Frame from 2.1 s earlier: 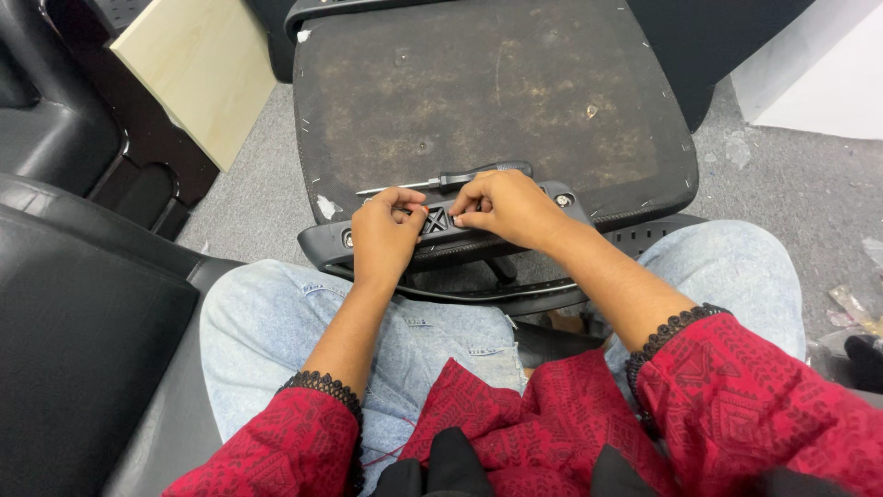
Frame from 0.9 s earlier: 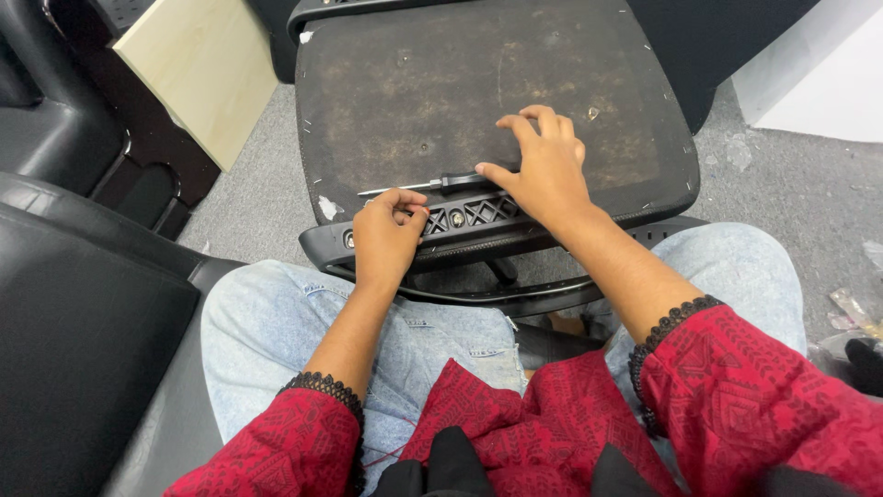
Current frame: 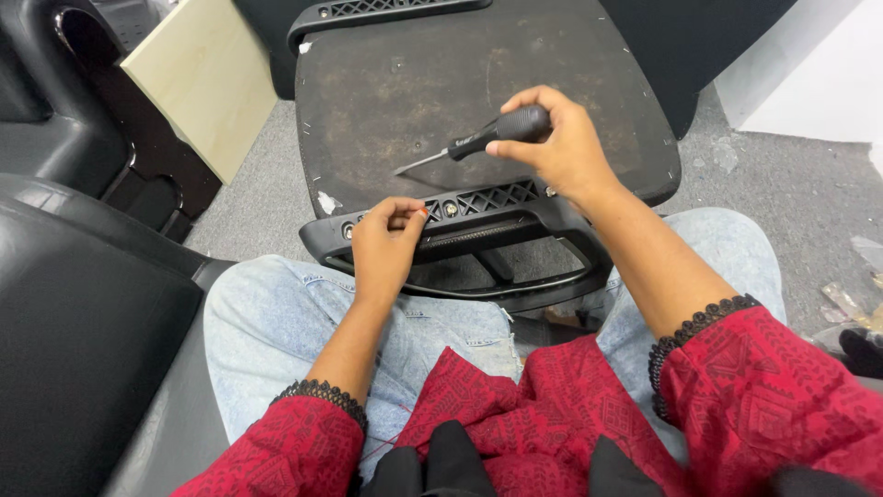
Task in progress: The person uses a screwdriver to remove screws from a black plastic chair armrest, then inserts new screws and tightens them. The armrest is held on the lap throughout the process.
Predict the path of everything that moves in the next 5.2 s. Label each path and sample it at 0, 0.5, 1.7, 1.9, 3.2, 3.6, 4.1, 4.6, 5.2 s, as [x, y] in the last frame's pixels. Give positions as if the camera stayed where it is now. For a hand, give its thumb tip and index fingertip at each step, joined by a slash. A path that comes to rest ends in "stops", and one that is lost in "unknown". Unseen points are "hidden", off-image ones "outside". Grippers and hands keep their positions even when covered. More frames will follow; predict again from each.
black-handled screwdriver: [469, 145] [537, 133] [511, 156] [509, 156] [492, 145] [493, 148] [480, 148] [480, 144] [488, 146]
small silver screw: [450, 208] [450, 208] [450, 208] [450, 208] [462, 216] stops
left hand: [421, 212]/[421, 206] [429, 234]/[429, 262] [409, 226]/[429, 235] stops
right hand: [491, 153]/[507, 118] [560, 101]/[610, 53] [506, 141]/[546, 74] [504, 139]/[542, 73] [485, 120]/[485, 33] [472, 128]/[506, 39] [465, 152]/[487, 53] [469, 149]/[490, 42] [473, 147]/[501, 48]

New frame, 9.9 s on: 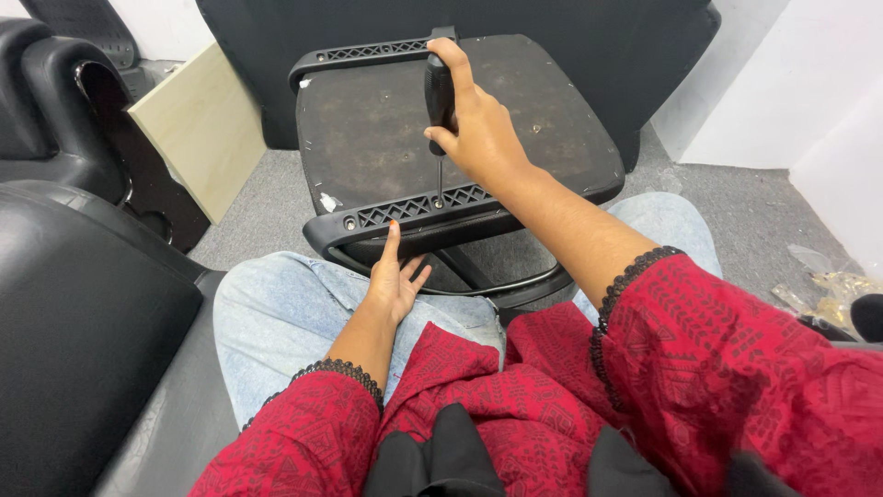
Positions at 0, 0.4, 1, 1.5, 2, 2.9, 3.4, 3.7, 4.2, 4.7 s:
black-handled screwdriver: [439, 121] [462, 125] [457, 130] [449, 128] [444, 126] [436, 127] [435, 123] [457, 122] [460, 129] [449, 125]
right hand: [429, 132]/[440, 45] [441, 138]/[481, 42] [440, 146]/[469, 53] [449, 142]/[456, 42] [434, 136]/[457, 50] [441, 133]/[433, 47] [432, 134]/[436, 52] [450, 116]/[480, 48] [446, 119]/[475, 51] [442, 132]/[459, 44]

